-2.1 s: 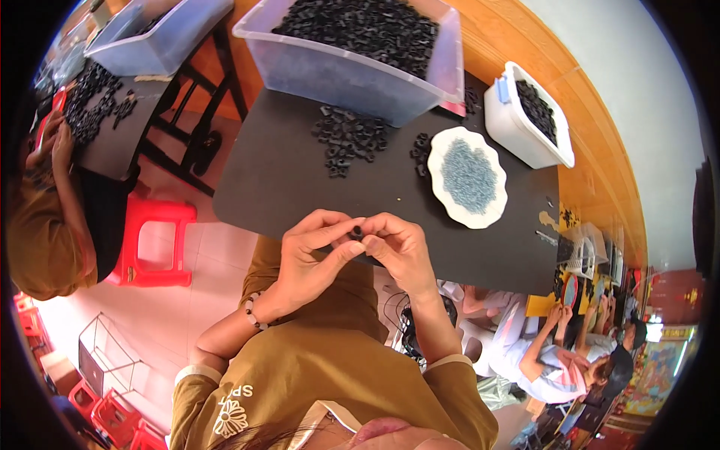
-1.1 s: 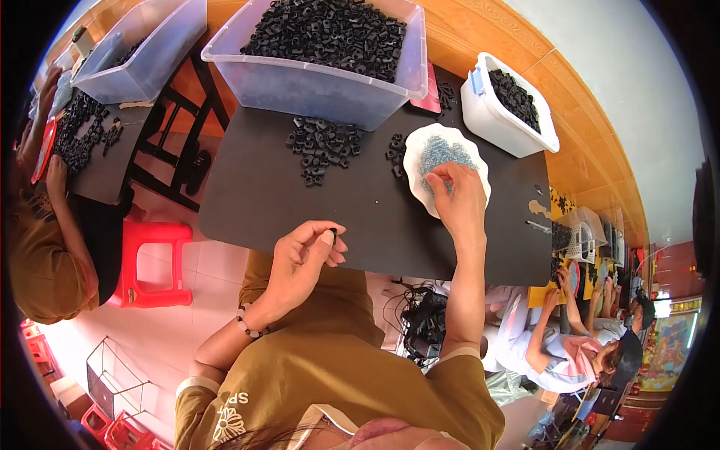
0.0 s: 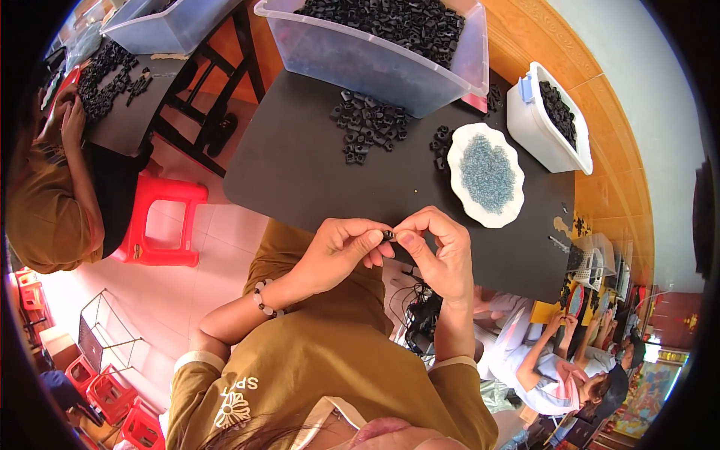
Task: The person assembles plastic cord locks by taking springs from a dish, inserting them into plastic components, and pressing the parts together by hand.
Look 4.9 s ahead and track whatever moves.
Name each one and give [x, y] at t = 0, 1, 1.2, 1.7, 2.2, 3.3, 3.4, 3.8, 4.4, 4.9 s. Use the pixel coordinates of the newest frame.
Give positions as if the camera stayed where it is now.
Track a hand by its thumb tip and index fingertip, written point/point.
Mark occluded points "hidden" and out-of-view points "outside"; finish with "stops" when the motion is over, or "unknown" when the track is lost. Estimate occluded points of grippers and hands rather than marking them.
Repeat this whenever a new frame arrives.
black cord lock plunger: [387, 235] [382, 247] [383, 244] [380, 246] [366, 242] [343, 224] [342, 225] [359, 237] [364, 241] [371, 252]
black cord lock housing: hidden hidden hidden hidden hidden [369, 161] [372, 175] [375, 240] [375, 242] [375, 250]
left hand: [380, 232]/[395, 234] [375, 246]/[390, 244] [375, 245]/[389, 243] [372, 249]/[386, 242] [366, 248]/[378, 240] [343, 235]/[349, 217] [342, 235]/[349, 216] [356, 244]/[364, 223] [360, 249]/[367, 229] [350, 253]/[369, 237]
right hand: [402, 230]/[401, 229] [394, 238]/[399, 237] [397, 236]/[402, 236] [389, 242]/[396, 241] [369, 243]/[375, 233] [370, 165]/[375, 157] [373, 178]/[378, 171] [374, 245]/[379, 232] [374, 248]/[380, 242] [372, 252]/[381, 251]

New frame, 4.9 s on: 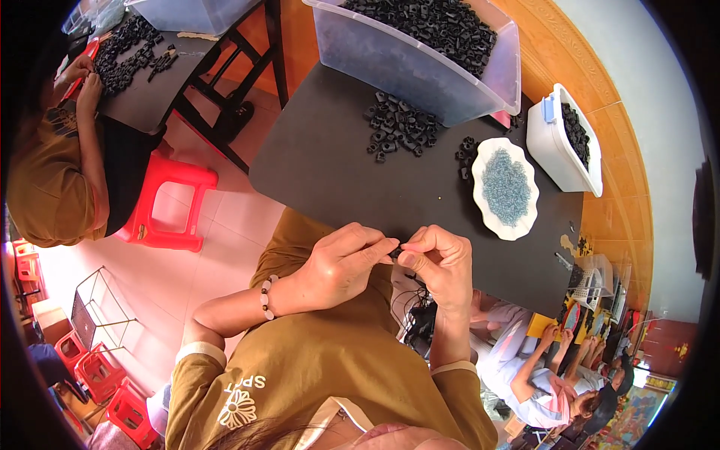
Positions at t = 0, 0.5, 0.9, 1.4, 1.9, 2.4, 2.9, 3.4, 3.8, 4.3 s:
black cord lock plunger: [395, 253] [387, 241] [396, 239] [400, 241] [404, 243] [410, 258] [409, 251] hidden hidden hidden
black cord lock housing: [399, 252] [390, 240] [401, 239] [405, 241] [410, 243] [417, 259] [417, 251] hidden hidden hidden
left hand: [374, 253]/[396, 239] [365, 244]/[385, 230] [379, 244]/[395, 228] [374, 248]/[397, 236] [392, 249]/[403, 231] [402, 266]/[417, 247] [401, 257]/[415, 241] [398, 231]/[404, 221] stops
right hand: [396, 254]/[404, 253] [388, 241]/[398, 244] [402, 243]/[409, 236] [395, 248]/[403, 251] [437, 242]/[407, 235] [436, 252]/[392, 247] [440, 252]/[396, 244] [456, 205]/[456, 207] [581, 129]/[584, 129] [425, 153]/[429, 143]

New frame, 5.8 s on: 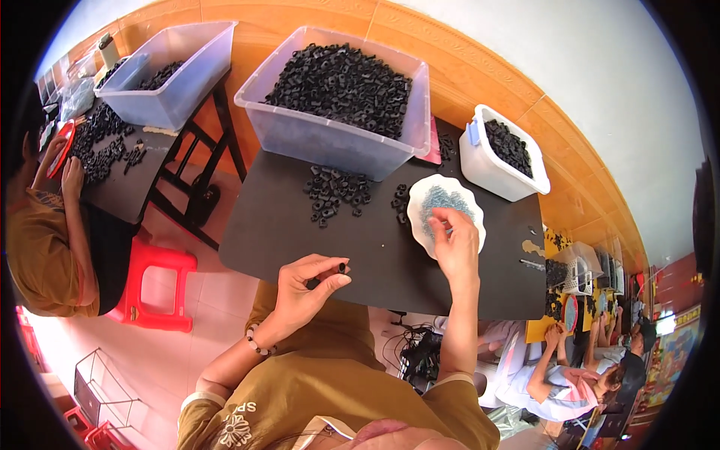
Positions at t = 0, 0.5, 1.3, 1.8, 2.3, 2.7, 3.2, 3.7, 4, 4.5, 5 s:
black cord lock plunger: [342, 268] [340, 263] [342, 264] [341, 266] [355, 270] [343, 274] [331, 270] [324, 268] [324, 268] [341, 273] [350, 282]
small metal spring: hidden hidden hidden [457, 210] [358, 266] hidden hidden hidden hidden hidden hidden
black cord lock housing: hidden hidden hidden hidden hidden hidden hidden [364, 204] [374, 226] [358, 266] [358, 281]
left hand: [346, 278]/[348, 262] [345, 274]/[345, 257] [345, 274]/[345, 258] [345, 276]/[345, 260] [354, 282]/[356, 264] [344, 283]/[345, 267] [333, 280]/[334, 262] [326, 277]/[327, 259] [329, 277]/[329, 259] [342, 283]/[342, 264] [349, 291]/[350, 272]
right hand: [434, 220]/[436, 212] [447, 227]/[448, 219] [449, 213]/[451, 215] [459, 211]/[456, 211] [366, 262]/[363, 257] [349, 271]/[349, 265] [370, 214]/[374, 208] [367, 206]/[371, 202] [378, 216]/[377, 215] [363, 265]/[363, 259] [361, 281]/[361, 275]

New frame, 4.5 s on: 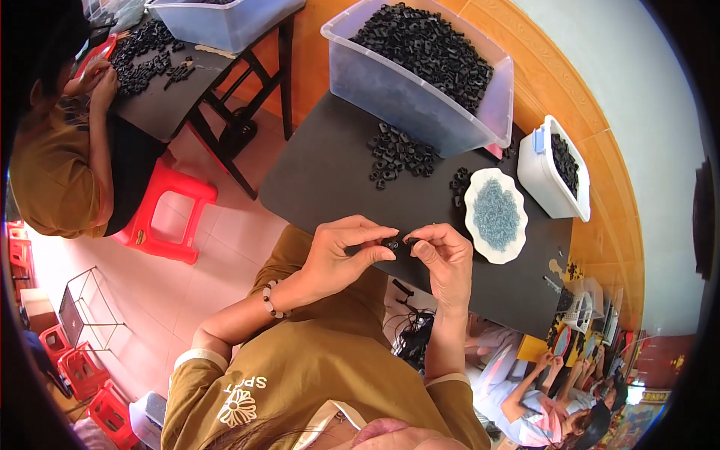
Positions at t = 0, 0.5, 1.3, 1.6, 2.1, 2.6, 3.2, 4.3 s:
black cord lock plunger: [391, 243] [398, 255] [397, 273] [393, 273] [397, 259] [400, 265] [394, 255] hidden
black cord lock housing: [409, 240] [407, 255] [401, 273] [397, 273] [403, 259] [405, 265] [400, 257] hidden
left hand: [389, 253]/[395, 233] [394, 264]/[401, 244] [382, 276]/[400, 261] [382, 276]/[396, 261] [391, 268]/[399, 248] [396, 275]/[405, 253] [393, 262]/[399, 246] [388, 248]/[393, 244]
right hand: [417, 240]/[416, 234] [409, 256]/[411, 250] [399, 276]/[405, 275] [395, 274]/[403, 274] [433, 253]/[402, 247] [425, 259]/[381, 253] [407, 254]/[400, 254] [485, 207]/[481, 203]

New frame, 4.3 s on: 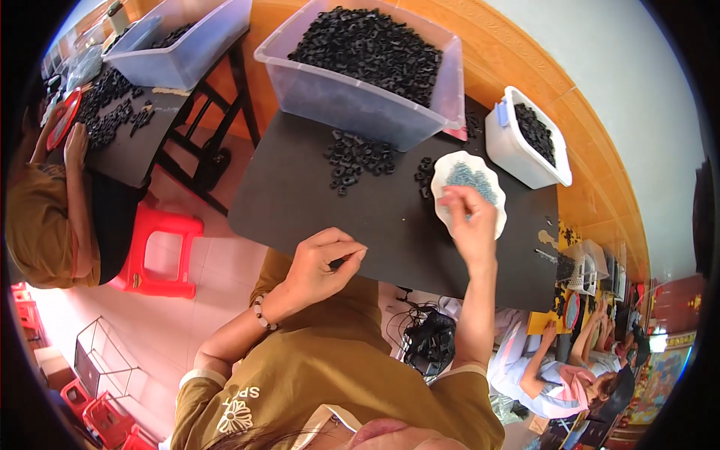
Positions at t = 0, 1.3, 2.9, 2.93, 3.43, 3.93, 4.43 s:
black cord lock plunger: hidden [360, 236] [363, 247] [365, 248] [378, 245] [386, 242] [376, 235]
small metal spring: hidden hidden hidden hidden [473, 196] [438, 218] [390, 228]
left hand: [359, 253]/[363, 248] [354, 239]/[361, 225] [364, 254]/[369, 242] [364, 254]/[369, 242] [377, 249]/[382, 240] [382, 246]/[387, 233] [370, 242]/[376, 225]
right hand: [453, 193]/[448, 189] [372, 239]/[374, 227] [484, 199]/[483, 198] [482, 198]/[480, 198] [482, 196]/[480, 194] [470, 231]/[458, 218] [395, 263]/[401, 241]

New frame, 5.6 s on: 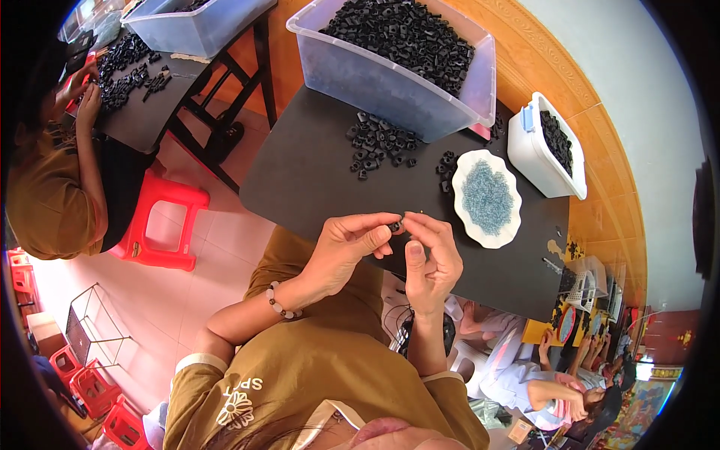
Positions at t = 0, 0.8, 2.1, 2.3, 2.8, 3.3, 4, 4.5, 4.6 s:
black cord lock plunger: [395, 227] [371, 233] [389, 250] [389, 252] [389, 262] [393, 261] [399, 259] [398, 265] [399, 266]
black cord lock housing: hidden hidden [398, 252] [398, 253] [397, 262] [400, 261] [406, 260] [403, 266] [404, 266]
left hand: [383, 230]/[396, 217] [366, 238]/[376, 223] [385, 258]/[393, 239] [386, 261]/[393, 242] [384, 267]/[395, 252] [380, 273]/[393, 266] [393, 266]/[405, 245] [390, 273]/[401, 257] [390, 274]/[402, 259]
right hand: [406, 241]/[405, 228] [419, 168]/[427, 160] [402, 254]/[403, 247] [400, 255]/[402, 249] [398, 264]/[404, 265] [389, 274]/[398, 276] [429, 260]/[385, 250] [420, 259]/[384, 252] [420, 259]/[384, 252]

